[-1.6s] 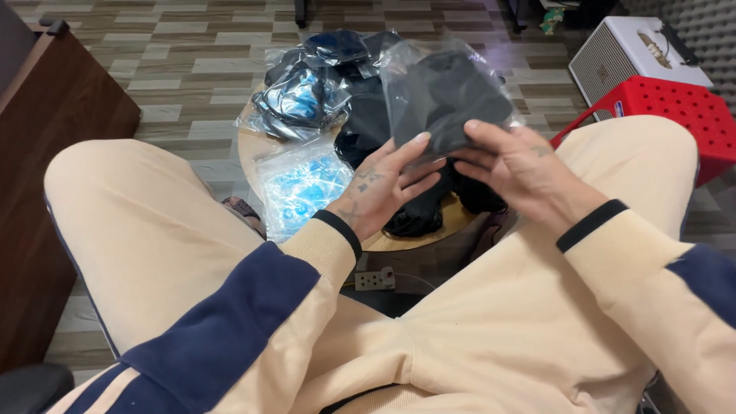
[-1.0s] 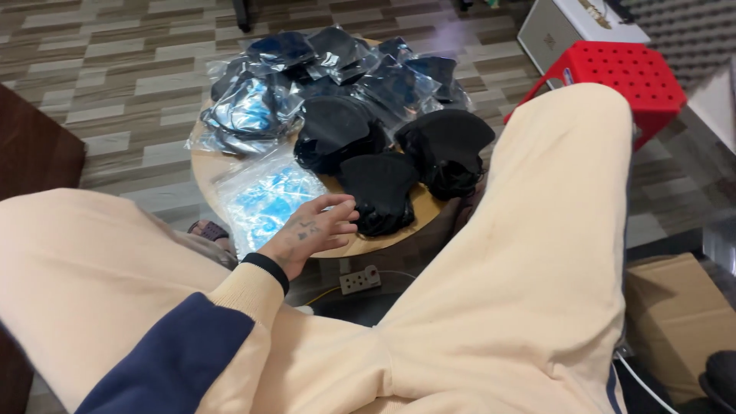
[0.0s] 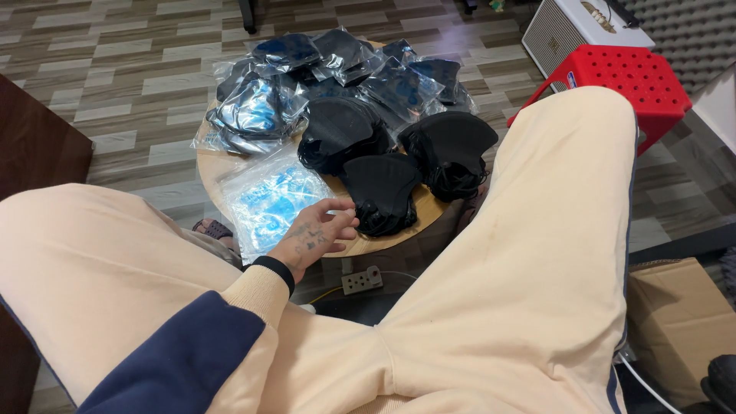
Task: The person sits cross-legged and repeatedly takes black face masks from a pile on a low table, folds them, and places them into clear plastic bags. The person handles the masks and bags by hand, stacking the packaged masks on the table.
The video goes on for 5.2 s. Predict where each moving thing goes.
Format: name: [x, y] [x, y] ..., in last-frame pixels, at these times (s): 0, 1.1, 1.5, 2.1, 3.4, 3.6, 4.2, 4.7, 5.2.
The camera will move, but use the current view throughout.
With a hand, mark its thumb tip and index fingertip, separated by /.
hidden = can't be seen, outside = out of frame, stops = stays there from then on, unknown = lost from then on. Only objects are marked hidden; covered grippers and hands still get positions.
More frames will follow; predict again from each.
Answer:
black face mask bunch: [382, 186] [382, 186] [382, 186] [382, 186] [368, 191] [377, 180] [322, 216] [325, 215] [318, 214]
left hand: [354, 211]/[354, 207] [347, 227]/[346, 224] [334, 202]/[338, 224] [338, 218]/[342, 229] [345, 225]/[349, 228] [342, 210]/[341, 211] [311, 200]/[303, 211] [314, 201]/[306, 208] [307, 199]/[297, 204]

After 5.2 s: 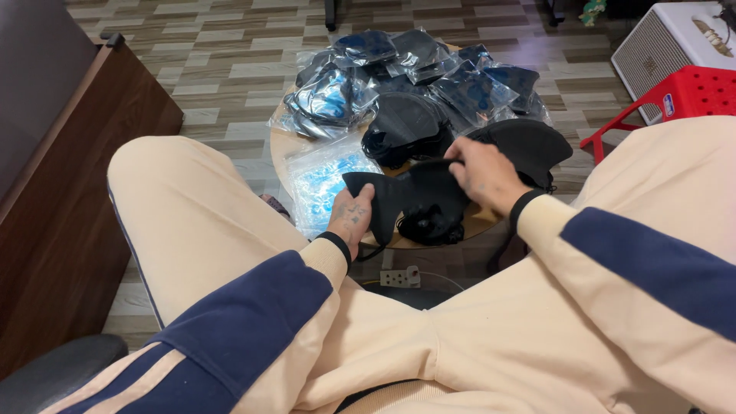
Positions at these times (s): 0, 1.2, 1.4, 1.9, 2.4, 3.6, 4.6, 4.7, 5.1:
black face mask bunch: [377, 199] [405, 203] [410, 197] [412, 204] [385, 198] [374, 192] [411, 194] [413, 192] [415, 198]
black face mask: [435, 189] [415, 203] hidden hidden hidden hidden hidden hidden hidden
black face mask: hidden hidden hidden hidden [429, 190] [435, 193] [414, 194] hidden hidden
left hand: [369, 182]/[357, 187] [398, 164]/[392, 186] [376, 152]/[396, 151] [405, 170]/[416, 178] [377, 178]/[370, 190] [365, 172]/[356, 187] [370, 151]/[391, 152] [369, 150]/[390, 146] [381, 154]/[407, 157]
right hand: [453, 169]/[451, 158] [427, 185]/[429, 185] [430, 179]/[424, 186] [426, 178]/[422, 190] [437, 204]/[436, 198] [442, 173]/[436, 172] [432, 172]/[427, 180] [433, 169]/[426, 181] [427, 169]/[424, 189]

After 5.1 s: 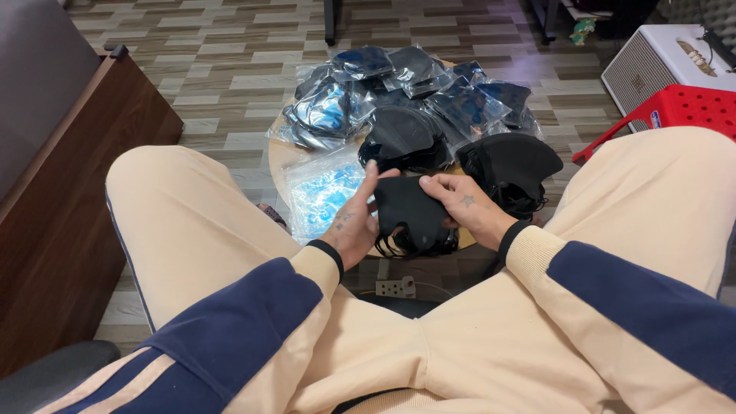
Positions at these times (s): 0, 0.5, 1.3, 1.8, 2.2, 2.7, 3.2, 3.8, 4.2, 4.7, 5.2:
black face mask bunch: [409, 208] [379, 209] [378, 208] [370, 201] [389, 214] [405, 213] [410, 207] [377, 206] [374, 205] [375, 205] [368, 202]
black face mask: hidden [419, 200] [428, 199] [435, 205] [404, 211] [409, 212] hidden hidden hidden hidden hidden
left hand: [377, 165]/[402, 169] [369, 189]/[361, 203] [368, 186]/[355, 203] [361, 181]/[352, 197] [399, 184]/[394, 196] [389, 178]/[397, 196] [369, 167]/[393, 165] [360, 193]/[353, 202] [360, 187]/[350, 197] stops
right hand: [422, 180]/[419, 199] [425, 211]/[424, 206] [444, 186]/[442, 175] [446, 178]/[443, 176] [416, 192]/[420, 189] [419, 187]/[421, 190] [423, 174]/[415, 194] [430, 206]/[431, 202] [430, 223]/[431, 210] [451, 187]/[452, 177] [450, 178]/[443, 175]

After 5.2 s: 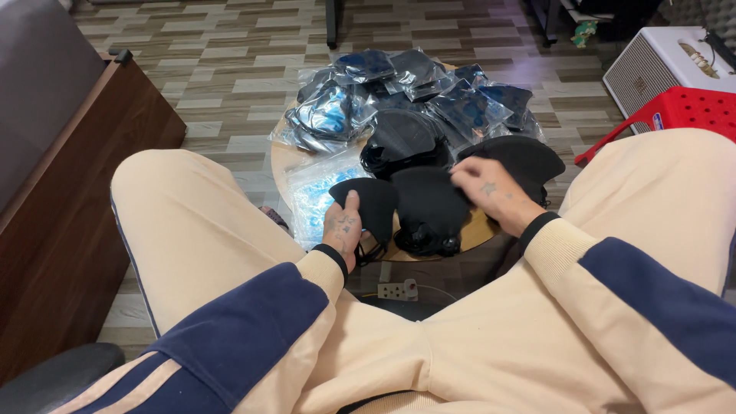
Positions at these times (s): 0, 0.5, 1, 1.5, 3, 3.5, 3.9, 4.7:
black face mask bunch: [369, 204] [396, 212] [409, 210] [413, 209] [381, 205] [382, 206] [401, 206] [412, 206]
black face mask: [431, 198] [409, 210] hidden hidden hidden hidden hidden hidden
black face mask: hidden hidden hidden hidden [432, 197] [405, 207] [407, 205] hidden
left hand: [358, 186]/[349, 198] [396, 179]/[399, 198] [380, 169]/[395, 177] [384, 170]/[404, 173] [368, 186]/[357, 195] [383, 181]/[372, 189] [375, 165]/[386, 187] [372, 162]/[396, 159]
right hand: [451, 180]/[445, 177] [429, 197]/[432, 193] [427, 187]/[423, 196] [424, 182]/[419, 195] [453, 186]/[451, 175] [433, 193]/[427, 191] [432, 194]/[431, 194] [431, 182]/[419, 198]

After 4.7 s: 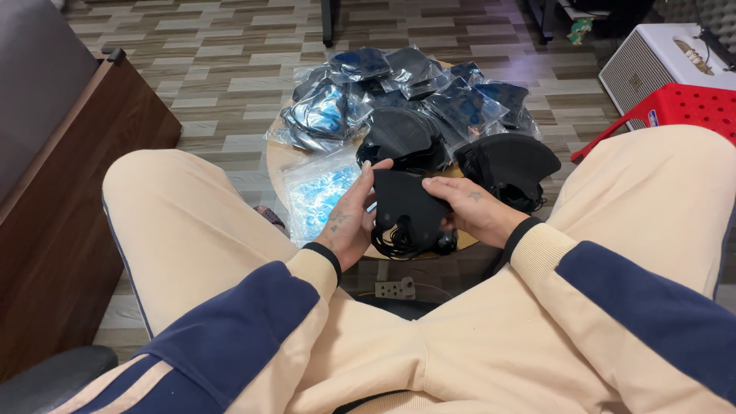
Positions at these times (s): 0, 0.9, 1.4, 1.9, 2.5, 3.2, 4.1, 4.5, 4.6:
black face mask bunch: [408, 206] [380, 208] [379, 207] [366, 198] [398, 211] [406, 207] [376, 206] stops
black face mask: hidden [424, 202] [427, 203] [406, 215] [404, 210] hidden hidden hidden hidden
left hand: [367, 162]/[391, 159] [370, 195]/[361, 202] [368, 192]/[359, 200] [367, 183]/[357, 192] [376, 173]/[385, 193] [371, 165]/[395, 163] [365, 191]/[358, 199] stops
right hand: [427, 181]/[415, 197] [434, 217]/[431, 211] [446, 191]/[446, 177] [431, 194]/[424, 191] [425, 200]/[426, 207] [423, 184]/[416, 202] [434, 218]/[433, 213] [441, 204]/[444, 200] [444, 197]/[446, 187]

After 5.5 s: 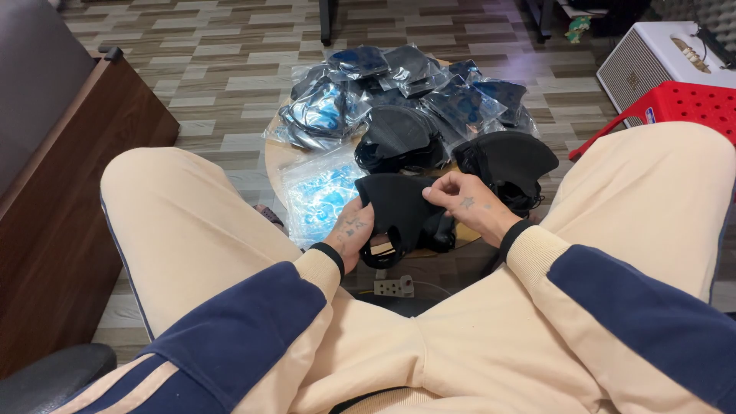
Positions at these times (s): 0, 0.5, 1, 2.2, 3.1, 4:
black face mask bunch: [385, 209] [400, 210] [404, 205] [377, 204] [360, 197] [395, 211]
black face mask: hidden hidden hidden [422, 197] [432, 195] [404, 207]
left hand: [391, 182]/[387, 192] [381, 175]/[390, 194] [365, 161]/[392, 160] [358, 195]/[354, 205] [351, 181]/[342, 190] [376, 174]/[384, 193]
right hand: [424, 194]/[432, 196] [423, 186]/[428, 189] [422, 183]/[414, 198] [435, 214]/[435, 205] [465, 172]/[462, 171] [425, 194]/[428, 202]

